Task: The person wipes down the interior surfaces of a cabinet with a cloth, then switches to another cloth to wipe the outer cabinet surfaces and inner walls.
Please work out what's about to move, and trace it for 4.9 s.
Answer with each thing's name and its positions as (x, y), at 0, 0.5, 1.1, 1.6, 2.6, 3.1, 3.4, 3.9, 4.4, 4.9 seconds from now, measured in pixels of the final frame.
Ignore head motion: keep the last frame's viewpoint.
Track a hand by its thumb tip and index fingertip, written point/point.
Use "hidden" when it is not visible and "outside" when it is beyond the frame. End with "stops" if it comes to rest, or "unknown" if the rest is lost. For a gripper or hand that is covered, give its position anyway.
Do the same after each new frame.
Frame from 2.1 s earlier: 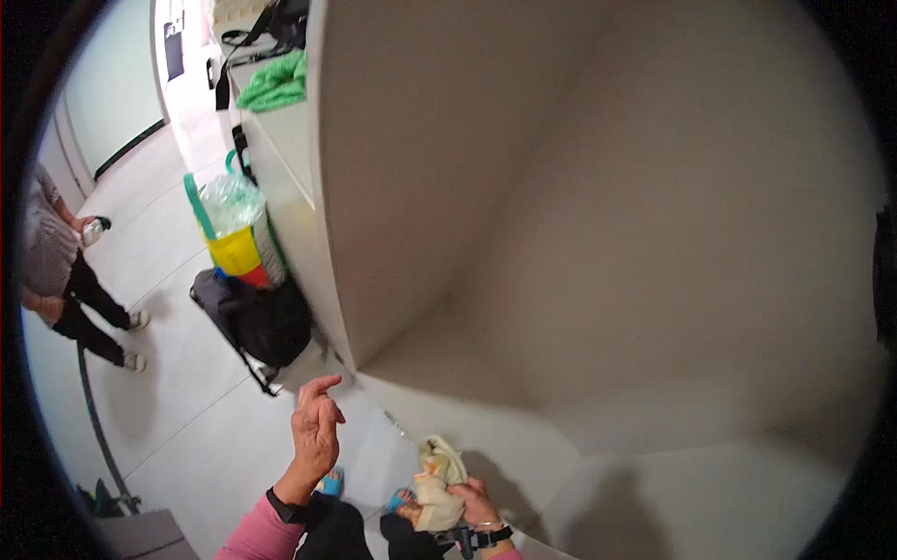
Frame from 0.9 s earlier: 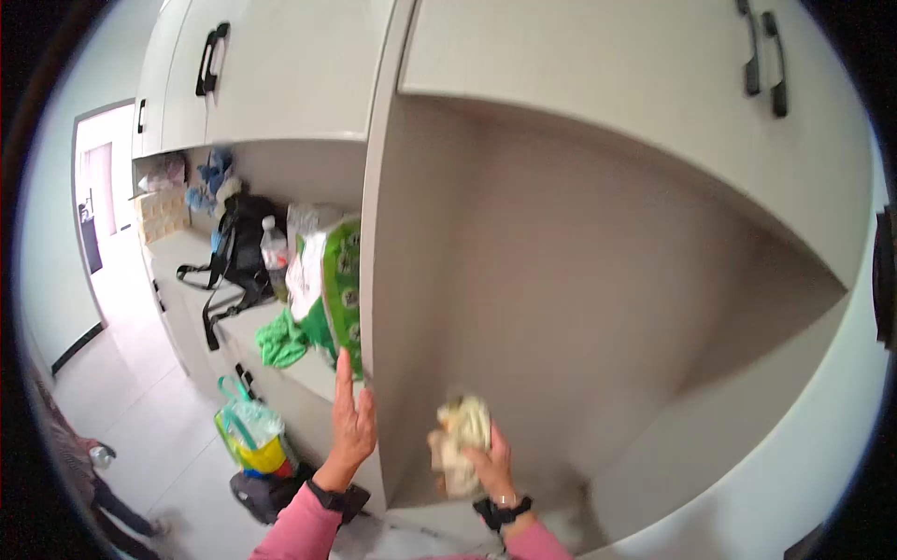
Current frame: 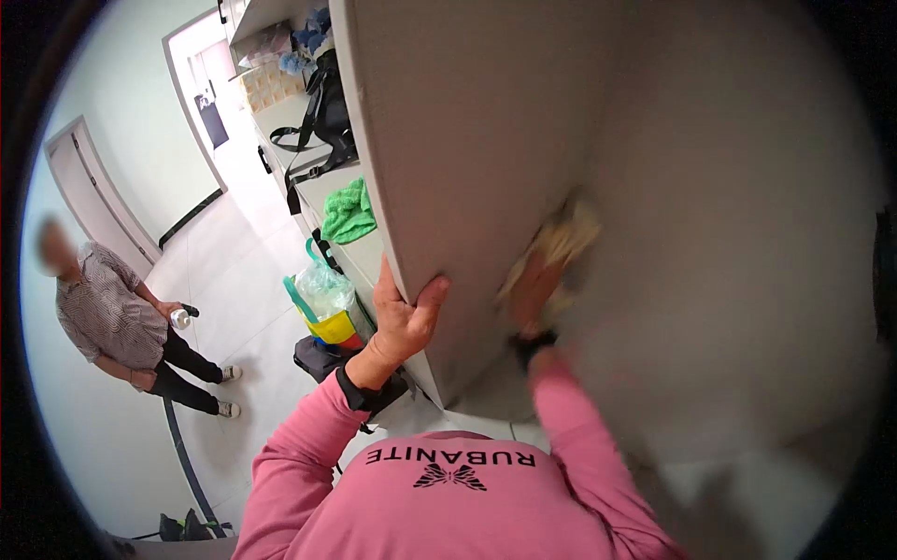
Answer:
pale yellow cloth: (555, 252) outside outside (450, 370) (837, 194) (674, 208) (853, 265) hidden hidden hidden
left hand: (436, 280)/(422, 248) (433, 278)/(425, 253) (424, 283)/(420, 248) (410, 304)/(392, 255) (423, 288)/(411, 265) (413, 289)/(401, 264) (414, 277)/(402, 249) (411, 275)/(398, 248) (412, 272)/(411, 257) (423, 288)/(398, 254)
right hand: (539, 247)/(559, 237) (515, 42)/outside (475, 65)/outside (443, 388)/(439, 362) (826, 150)/(849, 145) (644, 193)/(630, 167) (839, 248)/(861, 236) unknown

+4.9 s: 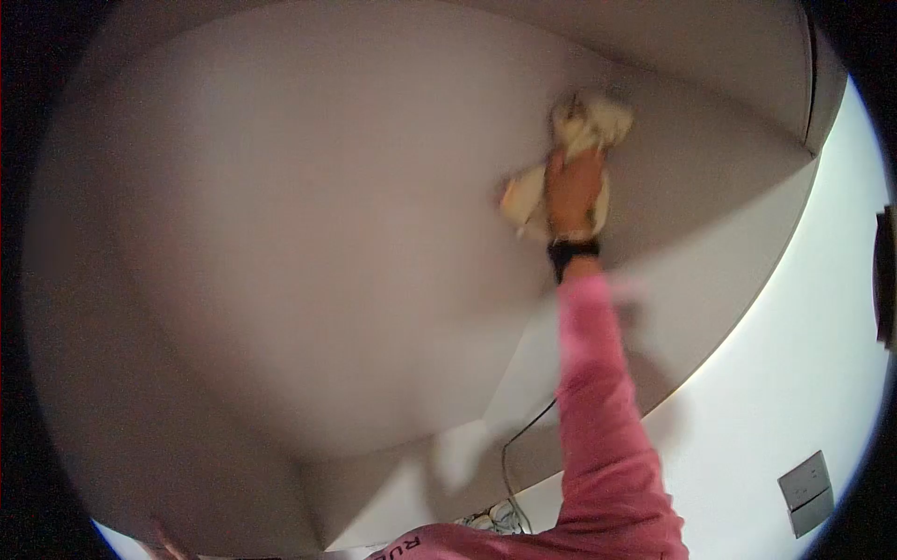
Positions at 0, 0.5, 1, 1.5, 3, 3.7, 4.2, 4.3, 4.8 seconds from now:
pale yellow cloth: (572, 165) (556, 277) (601, 80) (326, 343) (171, 154) (158, 267) (250, 523) (245, 513) (241, 435)
left hand: (154, 519)/(131, 504) (173, 515)/(154, 499) (167, 520)/(140, 511) (157, 509)/(140, 498) (155, 510)/(132, 500) (153, 511)/(131, 500) (163, 552)/(126, 492) (161, 546)/(127, 491) (155, 545)/(131, 505)
right hand: (555, 147)/(582, 145) (544, 267)/(560, 261) (558, 88)/(589, 72) (298, 356)/(279, 339) (137, 136)/(133, 79) (147, 268)/(153, 231) (261, 543)/(233, 520) (258, 531)/(233, 506) (221, 423)/(225, 406)

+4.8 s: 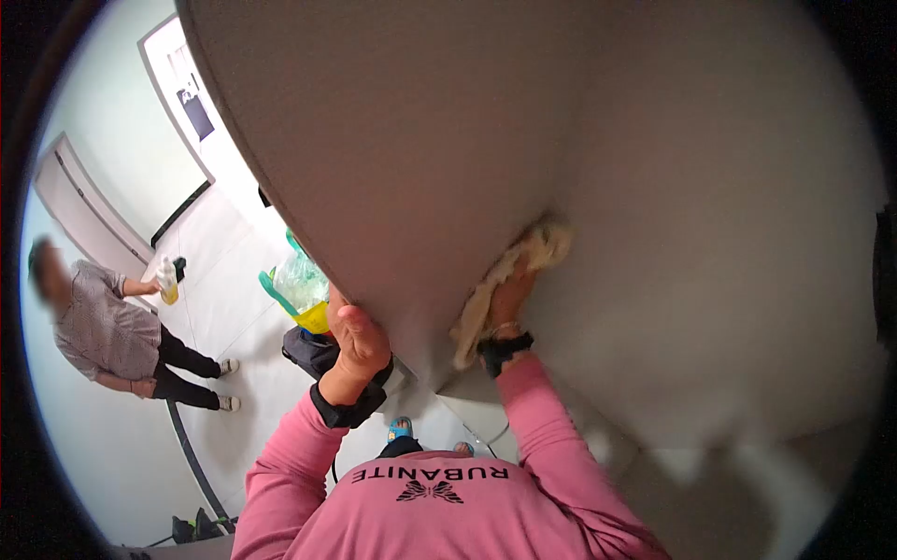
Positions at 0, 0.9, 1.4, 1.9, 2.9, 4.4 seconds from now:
pale yellow cloth: (510, 280) (638, 43) (833, 372) hidden hidden (683, 536)
left hand: (331, 310)/(341, 251) (368, 295)/(364, 266) (368, 288)/(355, 264) (375, 284)/(356, 260) (373, 280)/(368, 259) (368, 488)/(366, 485)
right hand: (505, 256)/(519, 246) (652, 38)/outside (855, 351)/(872, 350) unknown

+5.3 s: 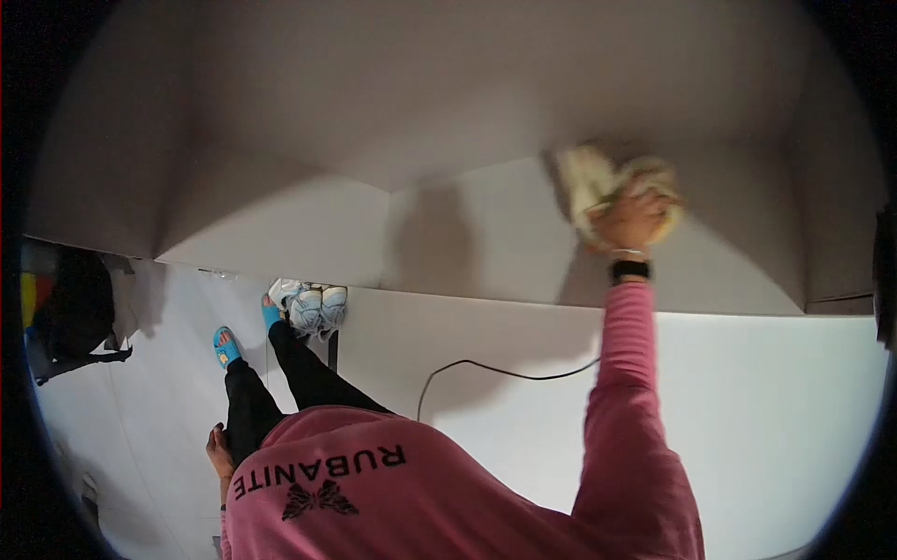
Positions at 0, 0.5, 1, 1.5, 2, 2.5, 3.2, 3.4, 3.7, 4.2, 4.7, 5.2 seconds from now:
pale yellow cloth: (614, 193) (567, 240) (777, 215) (725, 205) (636, 195) (559, 194) (460, 223) (439, 217) (417, 218) (412, 259) (411, 387) (418, 216)
left hand: (213, 422)/(221, 421) (218, 381)/(221, 378) (237, 333)/(231, 331) (238, 339)/(230, 336) (233, 338)/(225, 336) (228, 341)/(222, 340) (311, 497)/(320, 488) (319, 497)/(333, 484) (314, 495)/(332, 480) (301, 499)/(323, 485) (293, 515)/(313, 502) (297, 517)/(306, 512)
right hand: (594, 211)/(636, 175) (569, 245)/(575, 222) (777, 210)/(796, 212) (714, 182)/(748, 189) (616, 180)/(647, 181) (532, 192)/(564, 182) (456, 239)/(454, 201) (439, 229)/(438, 201) (413, 225)/(405, 206) (402, 268)/(400, 255) (408, 383)/(403, 374) (410, 232)/(412, 210)

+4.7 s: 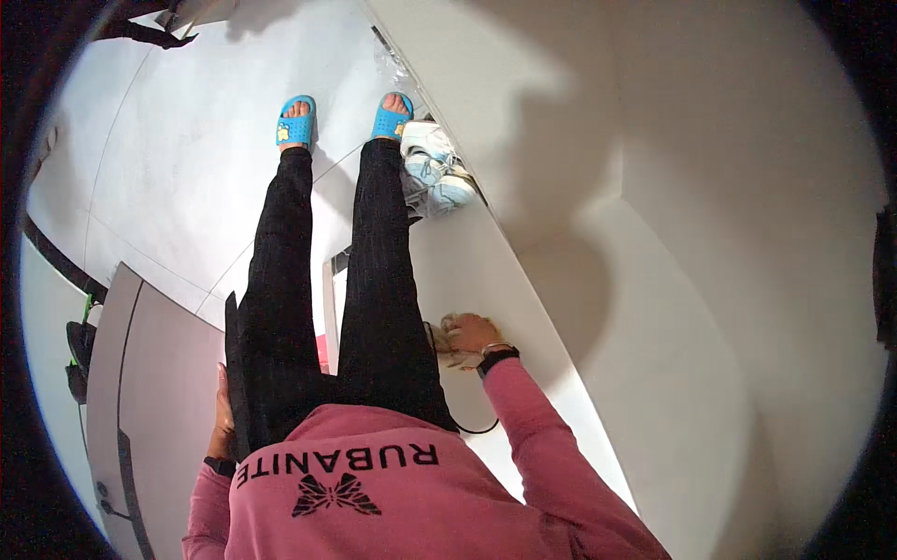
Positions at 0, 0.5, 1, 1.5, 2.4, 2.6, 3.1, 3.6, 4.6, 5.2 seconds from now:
pale yellow cloth: (451, 340) (617, 217) (540, 251) (594, 335) (570, 273) (504, 324) (607, 235) (594, 203) (516, 148) (619, 163)
left hand: (216, 362)/(248, 358) (219, 370)/(232, 359) (219, 365)/(244, 360) (230, 361)/(255, 343) (250, 362)/(264, 348) (241, 360)/(253, 344) (245, 352)/(234, 316) (287, 294)/(257, 272) (258, 275)/(233, 258) (258, 274)/(236, 260)
right hand: (454, 336)/(456, 319) (598, 220)/(618, 204) (519, 257)/(529, 242) (573, 358)/(577, 329) (589, 273)/(591, 248) (507, 332)/(498, 314) (605, 242)/(619, 235) (588, 188)/(608, 213) (476, 163)/(528, 149) (622, 123)/(628, 158)

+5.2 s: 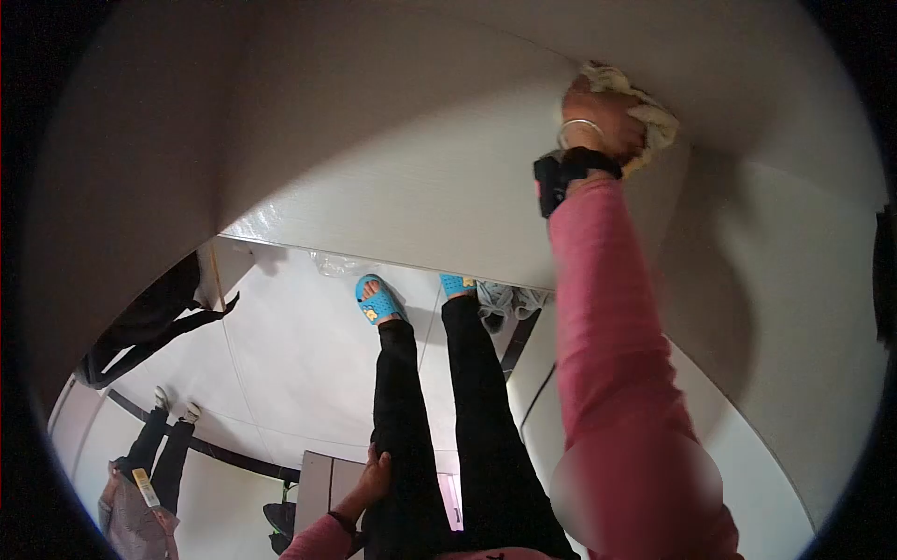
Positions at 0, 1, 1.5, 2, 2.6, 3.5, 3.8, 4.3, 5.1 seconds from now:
pale yellow cloth: (631, 115) (743, 384) (791, 411) (560, 389) (592, 270) (429, 443) (355, 459) (347, 446) (243, 261)
left hand: (387, 449)/(373, 440) (368, 488)/(368, 459) (328, 485)/(333, 473) (285, 501)/(293, 488) (345, 500)/(352, 490) (376, 471)/(383, 460) (328, 473)/(358, 436) (354, 447)/(354, 431) (425, 465)/(421, 447)
right hand: (583, 73)/(636, 97) (740, 412)/(751, 380) (771, 436)/(790, 410) (575, 408)/(586, 363) (535, 263)/(585, 246) (409, 420)/(396, 383) (375, 476)/(364, 443) (348, 476)/(334, 420) (265, 271)/(260, 266)

